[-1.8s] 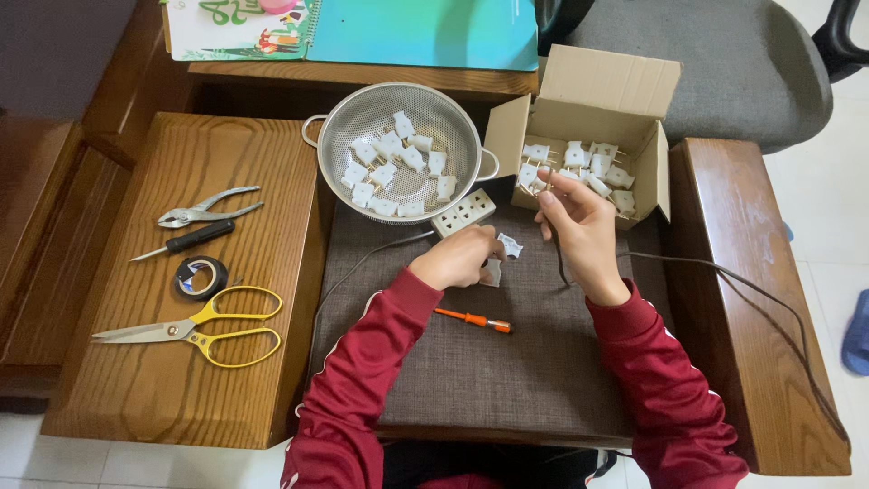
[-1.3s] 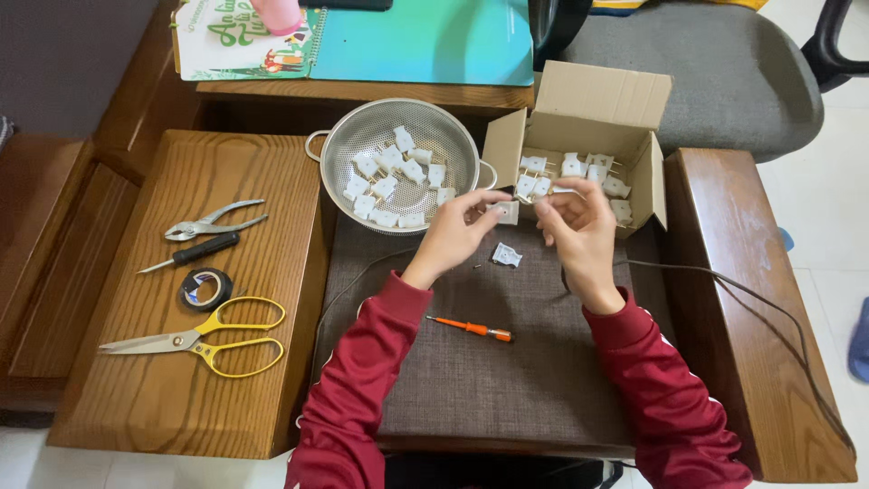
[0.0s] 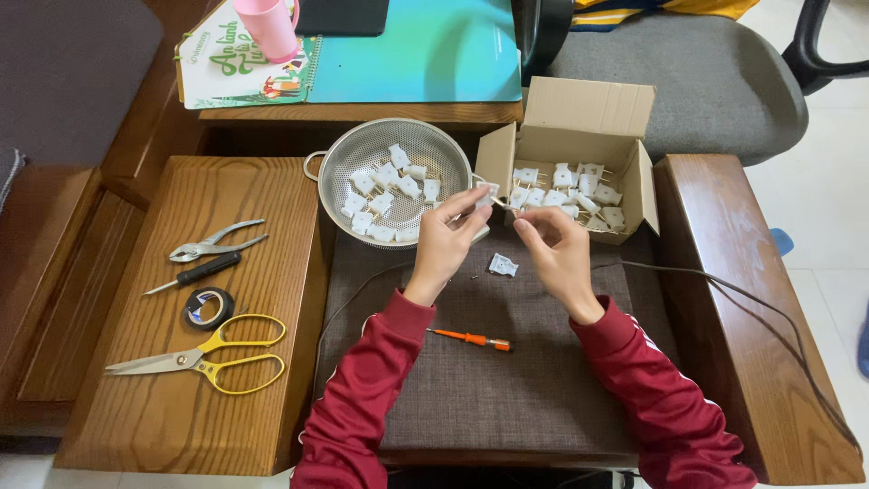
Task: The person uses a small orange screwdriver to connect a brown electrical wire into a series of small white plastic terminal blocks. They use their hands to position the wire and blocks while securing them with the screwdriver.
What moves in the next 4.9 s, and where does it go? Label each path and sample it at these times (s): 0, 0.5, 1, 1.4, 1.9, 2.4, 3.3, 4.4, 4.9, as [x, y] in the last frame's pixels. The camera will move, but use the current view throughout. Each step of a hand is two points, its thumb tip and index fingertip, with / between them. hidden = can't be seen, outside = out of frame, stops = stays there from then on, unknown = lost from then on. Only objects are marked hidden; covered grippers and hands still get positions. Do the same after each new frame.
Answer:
white plastic plug housing half: [485, 196] [496, 212] [509, 216] [510, 215] [513, 214] [509, 212] [512, 217] [517, 221] [508, 225]
left hand: [492, 209]/[488, 185] [505, 220]/[508, 213] [509, 226]/[515, 222] [513, 228]/[514, 219] [510, 224]/[509, 214] [496, 212]/[497, 204] [495, 216]/[493, 198] [510, 225]/[509, 199] [507, 223]/[506, 201]

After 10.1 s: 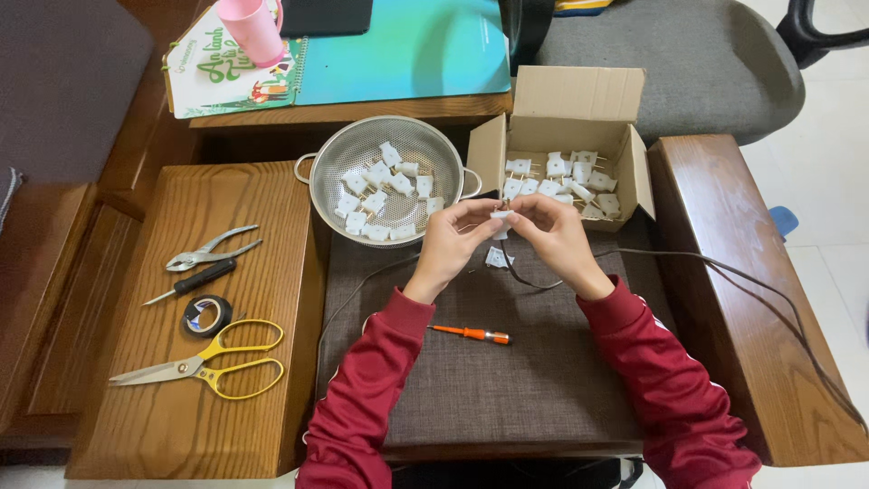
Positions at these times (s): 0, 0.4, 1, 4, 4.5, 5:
white plastic plug housing half: [501, 221] [501, 228] [499, 223] [486, 251] [479, 258] [477, 261]
right hand: [503, 216]/[503, 206] [503, 222]/[502, 211] [502, 221]/[502, 204] [488, 248]/[487, 240] [480, 252]/[482, 244] [480, 254]/[482, 249]

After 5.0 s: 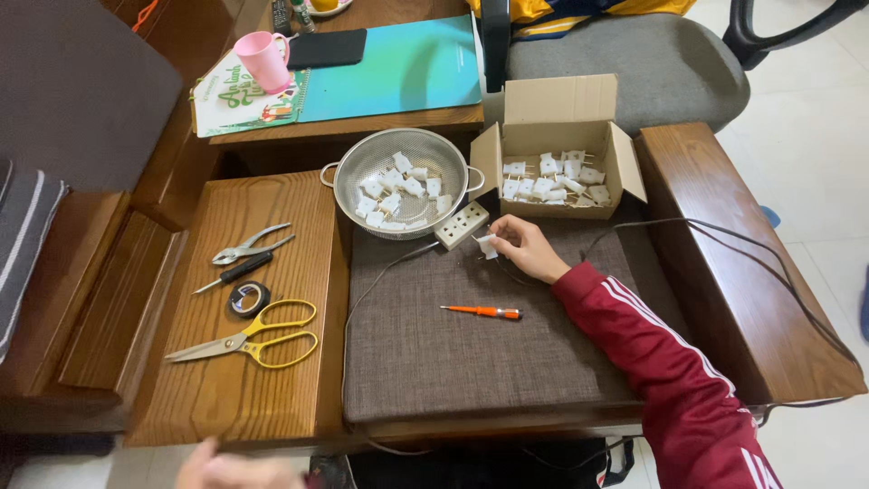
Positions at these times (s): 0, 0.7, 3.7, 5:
white plastic plug housing half: [487, 246] [495, 245] [494, 244] [503, 232]
left hand: [229, 461]/[229, 437] [470, 219]/[478, 214] [215, 426]/[150, 434] [461, 221]/[470, 211]
right hand: [490, 239]/[492, 236] [497, 238]/[497, 232] [496, 238]/[499, 237] [510, 226]/[509, 220]

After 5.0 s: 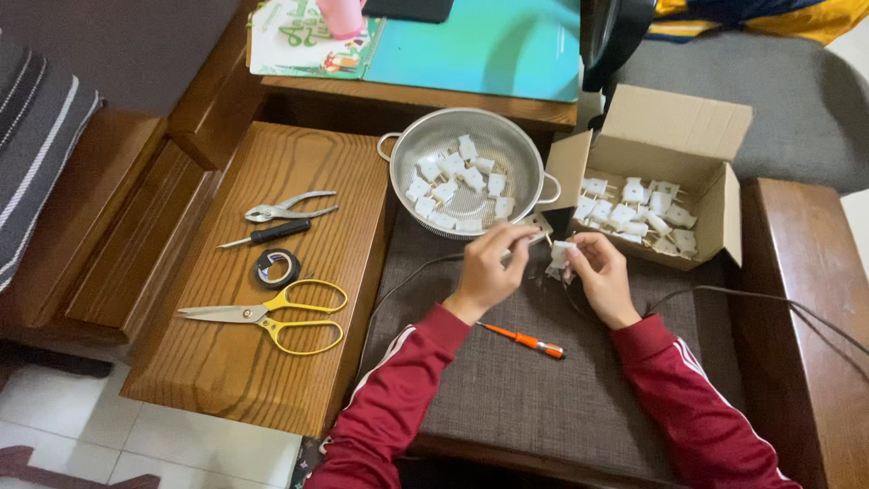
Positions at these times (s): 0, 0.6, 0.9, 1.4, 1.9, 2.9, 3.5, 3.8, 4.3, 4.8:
left hand: [527, 238]/[540, 231] [552, 259]/[550, 241] [562, 247]/[562, 239] [566, 259]/[564, 245] [567, 259]/[566, 246] [563, 263]/[563, 251] [564, 267]/[564, 253] [563, 268]/[564, 256] [568, 266]/[565, 254] [555, 260]/[554, 231]

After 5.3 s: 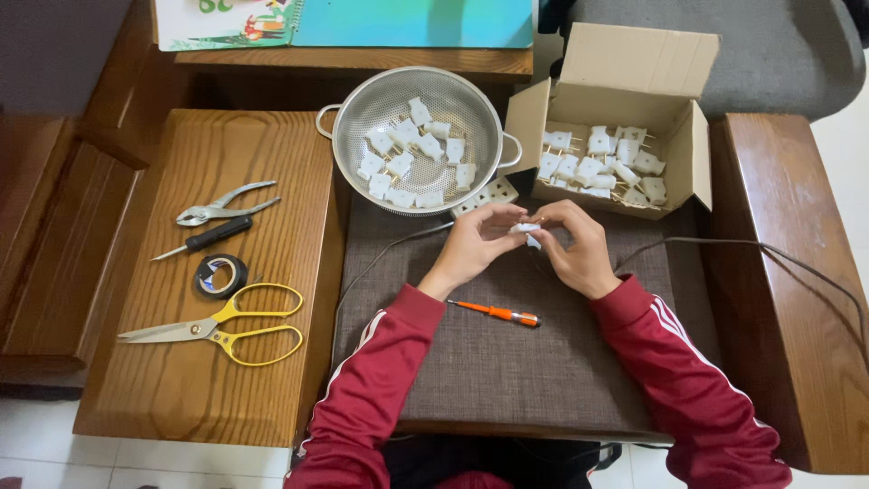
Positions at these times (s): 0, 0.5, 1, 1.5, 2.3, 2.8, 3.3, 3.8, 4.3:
white plastic plug housing half: [525, 230] [528, 219] [520, 216] [515, 208] [521, 211] [525, 224] stops
left hand: [532, 239]/[527, 207] [529, 230]/[527, 211] [526, 226]/[526, 214] [511, 214]/[508, 200] [512, 214]/[508, 197] [521, 221]/[520, 205] [525, 226]/[522, 214] stops

